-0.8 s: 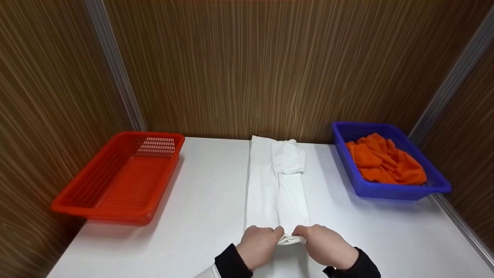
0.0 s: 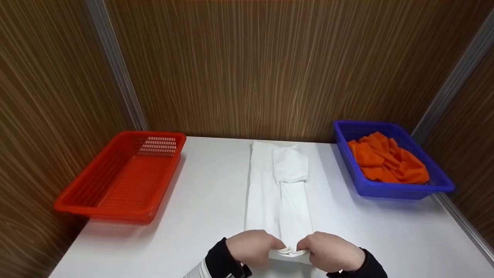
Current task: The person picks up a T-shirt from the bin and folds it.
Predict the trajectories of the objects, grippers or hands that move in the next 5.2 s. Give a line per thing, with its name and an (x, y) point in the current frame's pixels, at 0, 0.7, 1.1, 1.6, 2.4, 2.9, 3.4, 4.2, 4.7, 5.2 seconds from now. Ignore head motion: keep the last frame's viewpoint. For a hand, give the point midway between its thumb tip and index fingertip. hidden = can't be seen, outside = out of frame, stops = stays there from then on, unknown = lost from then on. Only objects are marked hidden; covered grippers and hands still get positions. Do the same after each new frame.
white T-shirt: (278, 198) (280, 194) (279, 189) (278, 189) (278, 191) (278, 190) (278, 191) (278, 188) (278, 188) (278, 181)
left hand: (277, 253) (274, 191) (265, 173) (257, 179) (255, 192) (257, 196) (255, 204) (281, 224) (277, 222) (281, 211)
right hand: (312, 255) (308, 198) (299, 183) (307, 189) (310, 202) (308, 203) (309, 206) (288, 213) (285, 214) (284, 210)

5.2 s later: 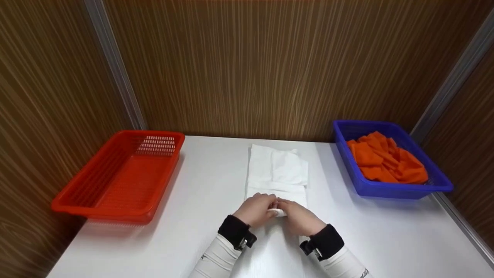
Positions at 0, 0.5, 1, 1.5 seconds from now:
white T-shirt: (277, 181) (278, 180) (278, 185) (284, 211)
left hand: (280, 211) (263, 206) (257, 206) (261, 203)
right hand: (283, 210) (294, 209) (308, 211) (316, 209)

